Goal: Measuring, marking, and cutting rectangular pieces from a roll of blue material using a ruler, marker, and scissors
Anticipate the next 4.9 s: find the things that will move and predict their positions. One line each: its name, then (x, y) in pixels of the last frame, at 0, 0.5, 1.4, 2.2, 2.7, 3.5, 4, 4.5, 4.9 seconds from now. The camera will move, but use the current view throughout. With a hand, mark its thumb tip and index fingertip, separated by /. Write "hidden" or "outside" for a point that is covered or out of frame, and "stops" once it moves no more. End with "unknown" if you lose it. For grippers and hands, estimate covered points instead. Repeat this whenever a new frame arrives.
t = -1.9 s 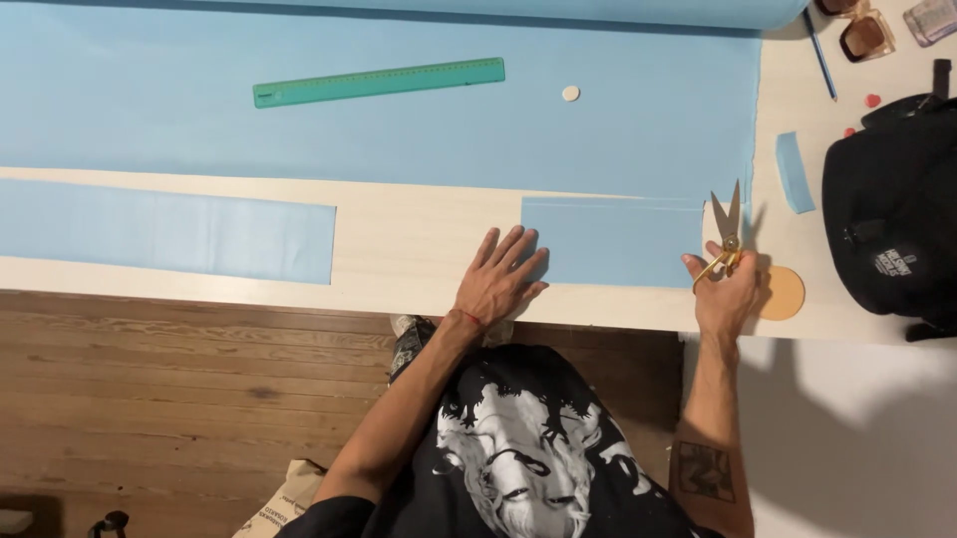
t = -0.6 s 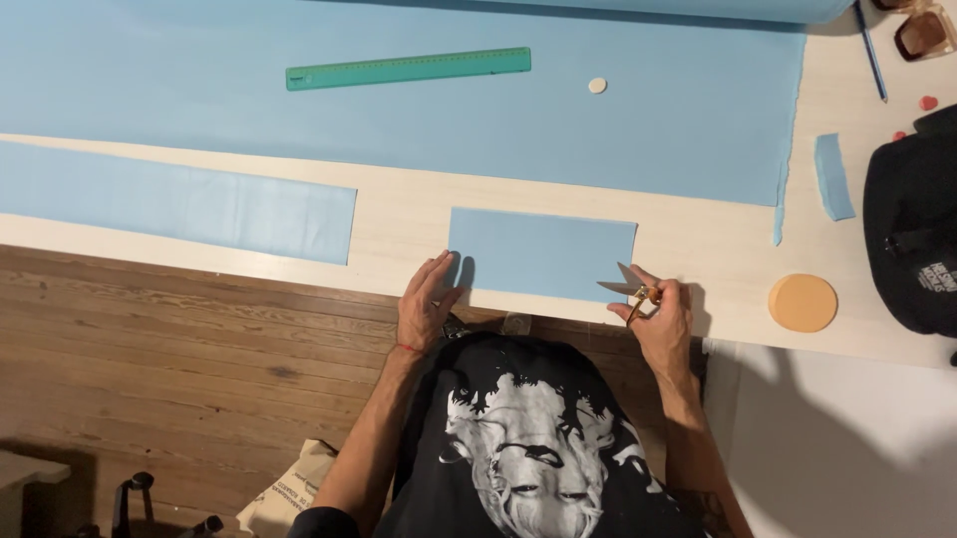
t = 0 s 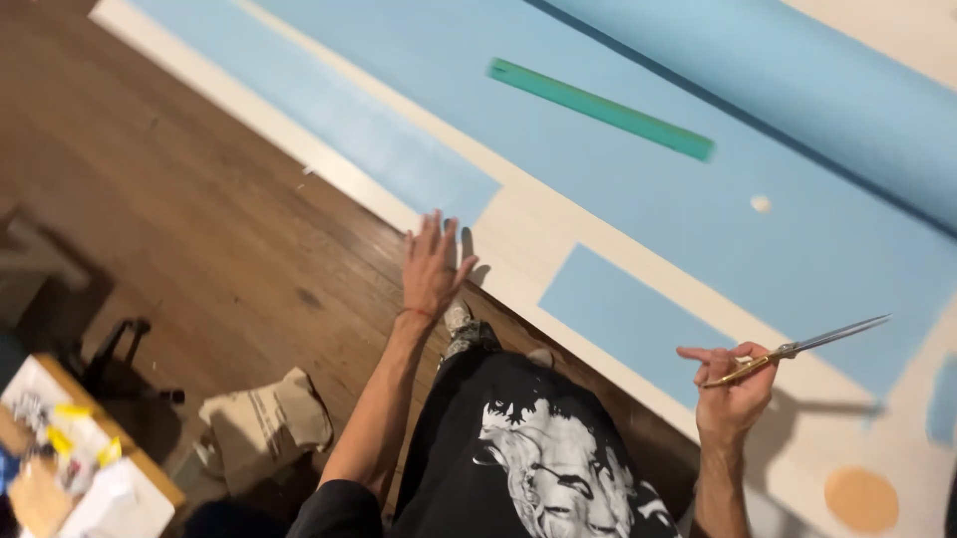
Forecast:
gold-handled scissors: (787, 351) (575, 219) (546, 197) (531, 202) (526, 201) (527, 204) (652, 225) (386, 231) (331, 220)
left hand: (480, 259)/(459, 219) (487, 307)/(465, 276) (423, 338)/(394, 319) (415, 344)/(387, 326) (418, 341)/(390, 324) (431, 333)/(401, 317) (380, 206)/(372, 189) (340, 158)/(340, 125) (345, 169)/(346, 165)
right hand: (723, 354)/(731, 355) (569, 259)/(579, 247) (547, 234)/(547, 231) (529, 239)/(535, 233) (525, 238)/(530, 231) (527, 242)/(531, 232) (653, 277)/(629, 274) (366, 254)/(360, 256) (315, 232)/(301, 254)

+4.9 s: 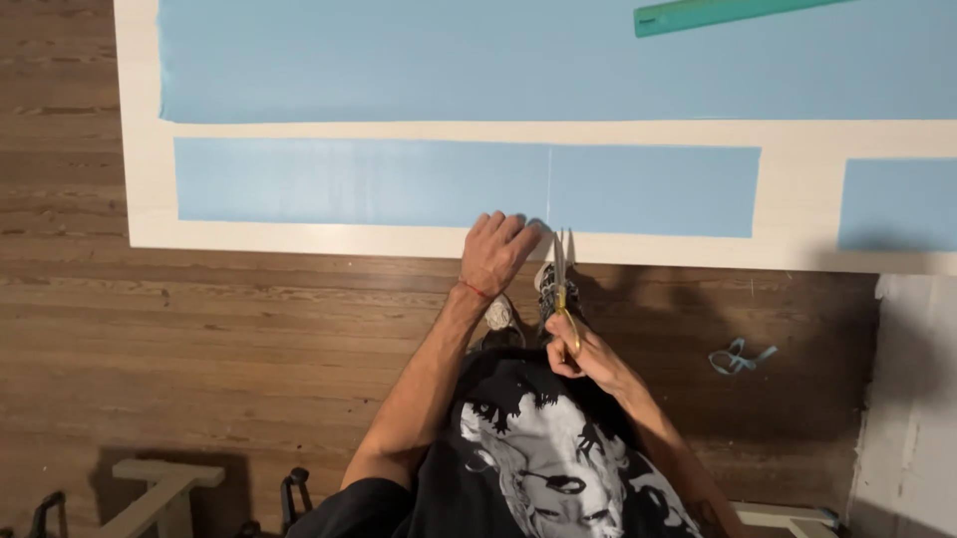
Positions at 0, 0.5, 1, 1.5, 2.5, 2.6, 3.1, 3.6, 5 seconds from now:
gold-handled scissors: (561, 291) (555, 271) (549, 273) (553, 268) (549, 270) (550, 269) (551, 264) (550, 256) (557, 236)
left hand: (541, 233)/(540, 229) (542, 235)/(545, 234) (539, 237)/(545, 233) (541, 234)/(546, 230) (540, 234)/(542, 231) (539, 234)/(542, 230) (539, 234)/(544, 230) (541, 234)/(543, 229) (553, 256)/(549, 236)
right hand: (563, 315)/(553, 342) (548, 297)/(536, 320) (536, 287)/(540, 342) (533, 287)/(546, 351) (534, 288)/(524, 323) (537, 292)/(527, 308) (542, 281)/(530, 302) (538, 272)/(528, 293) (545, 249)/(530, 277)

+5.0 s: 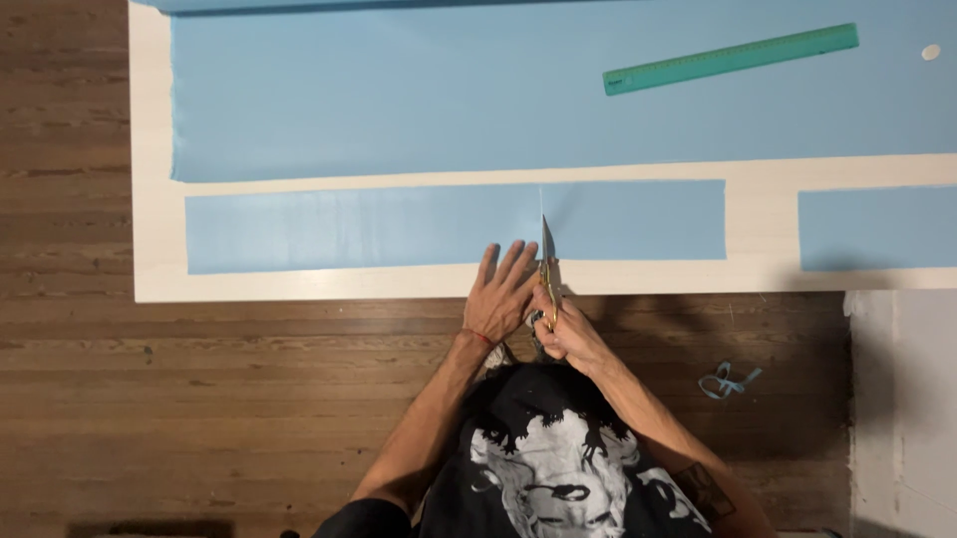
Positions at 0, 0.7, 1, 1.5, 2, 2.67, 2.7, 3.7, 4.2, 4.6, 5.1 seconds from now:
gold-handled scissors: (549, 272) (546, 272) (546, 271) (545, 256) (545, 237) (583, 264) (598, 265) (885, 291) outside outside (924, 243)
blue fabric rectangle: hidden hidden hidden hidden hidden (636, 234) (636, 234) (812, 294) (903, 235) (893, 232) (804, 240)
blue fabric strip: (456, 226) (460, 231) (456, 228) (452, 227) (456, 226) (364, 234) stops
left hand: (546, 291)/(541, 273) (550, 299)/(545, 270) (538, 293)/(540, 263) (543, 295)/(542, 264) (555, 299)/(545, 268) (560, 301)/(550, 273) (558, 299)/(551, 277) (743, 356)/(745, 355) (809, 300)/(800, 275) (815, 275)/(802, 243) (728, 279)/(721, 248)
right hand: (539, 284)/(526, 312) (545, 285)/(528, 315) (534, 279)/(534, 328) (533, 261)/(524, 295) (535, 242)/(529, 268) (568, 283)/(563, 330) (581, 283)/(574, 325) (828, 296)/(852, 289) (941, 265)/outside (938, 240)/outside (875, 265)/(908, 249)

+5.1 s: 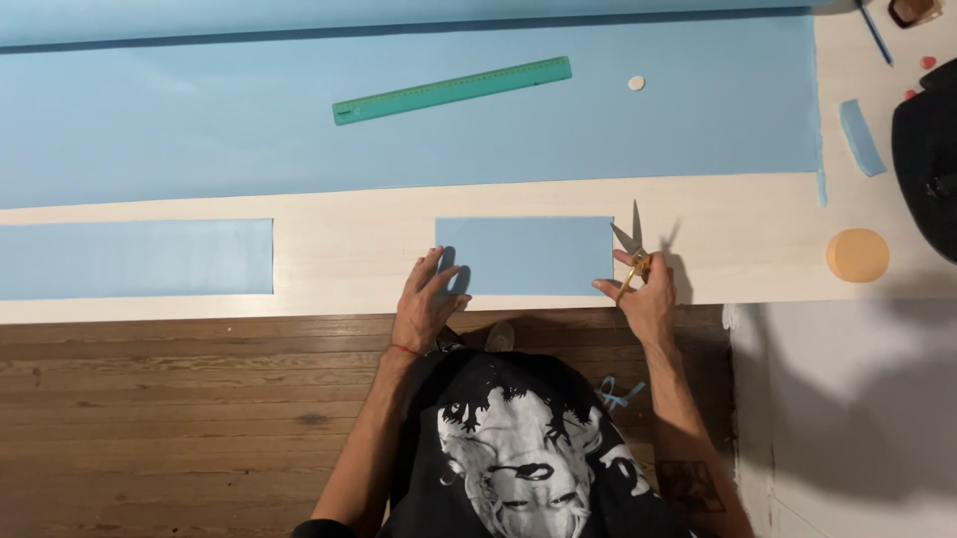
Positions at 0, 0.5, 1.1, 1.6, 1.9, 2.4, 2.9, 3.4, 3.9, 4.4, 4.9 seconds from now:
gold-handled scissors: (637, 257) (630, 263) (633, 271) (585, 273) (383, 270) (223, 342) (242, 353) (256, 334) stops
blue fabric strip: (136, 259) (136, 259) (136, 259) (136, 259) (140, 259) (272, 251) (262, 252) (244, 255) stops
left hand: (472, 294)/(459, 265) (472, 291)/(460, 264) (471, 291)/(461, 266) (272, 299)/(253, 273) (144, 304)/(97, 261) (246, 306)/(237, 270) (225, 295)/(221, 282) (201, 298)/(202, 297) (205, 296)/(208, 297) stops
right hand: (595, 279)/(631, 262) (601, 293)/(638, 269) (596, 293)/(637, 269) (564, 274)/(562, 278) (368, 294)/(363, 289) (199, 388)/(225, 396) (239, 397)/(233, 394) (244, 354)/(247, 373) stops

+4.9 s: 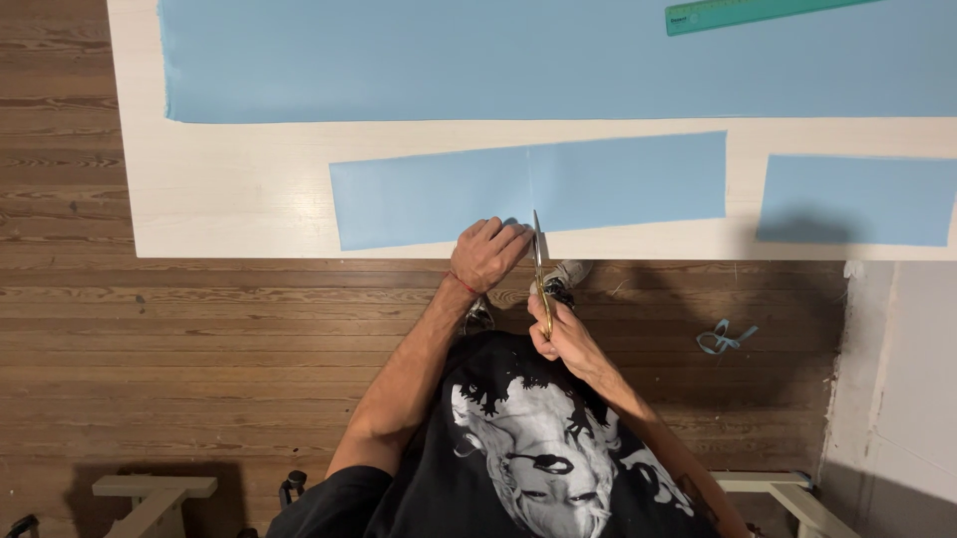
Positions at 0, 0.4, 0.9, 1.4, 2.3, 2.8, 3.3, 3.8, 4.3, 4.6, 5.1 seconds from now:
gold-handled scissors: (540, 272) (540, 271) (539, 270) (538, 262) (536, 251) (529, 251) (526, 247) (529, 241) (527, 219) (527, 207) (548, 186)
blue fabric strip: (529, 188) (528, 190) (528, 193) (527, 196) (527, 198) (521, 199) (523, 196) (524, 197) (522, 197) (522, 197) (422, 198)
left hand: (531, 234)/(529, 234) (532, 236)/(528, 236) (533, 240)/(527, 241) (533, 241)/(525, 244) (527, 247)/(523, 245) (534, 283)/(534, 250) (529, 273)/(529, 236) (523, 267)/(527, 238) (538, 276)/(529, 236) stops
right hand: (534, 297)/(521, 314) (533, 295)/(524, 313) (532, 291)/(527, 311) (532, 286)/(522, 301) (532, 271)/(514, 293) (527, 262)/(508, 294) (520, 263)/(513, 297) (521, 250)/(499, 280) (520, 230)/(502, 259) (520, 220)/(503, 241) (544, 202)/(529, 222)

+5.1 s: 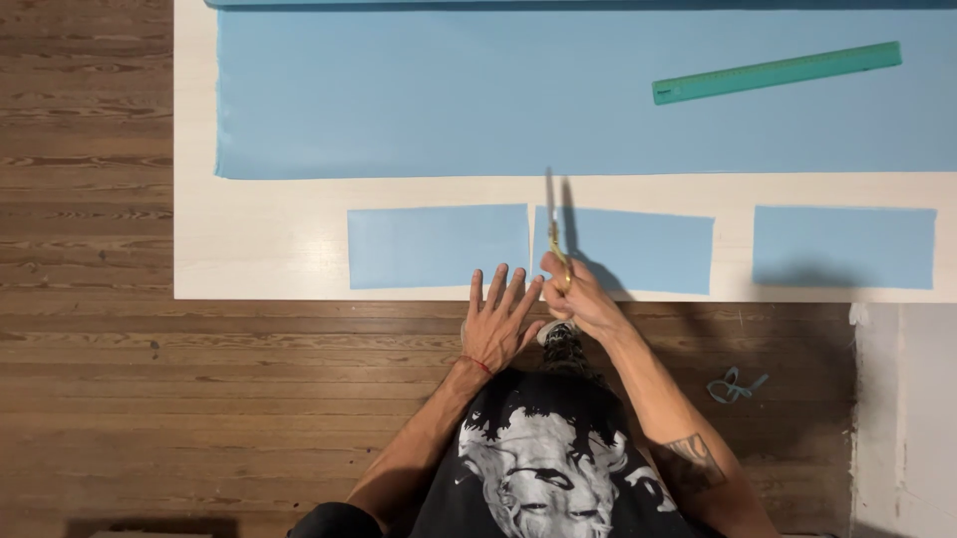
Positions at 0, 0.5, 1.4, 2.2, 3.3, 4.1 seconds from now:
gold-handled scissors: (555, 235) (744, 274) outside outside outside outside
blue fabric strip: (438, 247) (407, 275) (619, 256) (607, 250) (741, 257) (833, 245)
blue fabric rectangle: (625, 251) (625, 251) (625, 251) (609, 249) (731, 261) (817, 244)
left hand: (546, 319)/(541, 279) (412, 298)/(429, 277) (575, 255)/(543, 202) (552, 275)/(521, 226) (659, 262)/(634, 235) (753, 258)/(729, 226)
right hand: (550, 250)/(537, 268) (708, 289)/(716, 291) outside outside (829, 248)/(828, 230) (905, 249)/(900, 207)

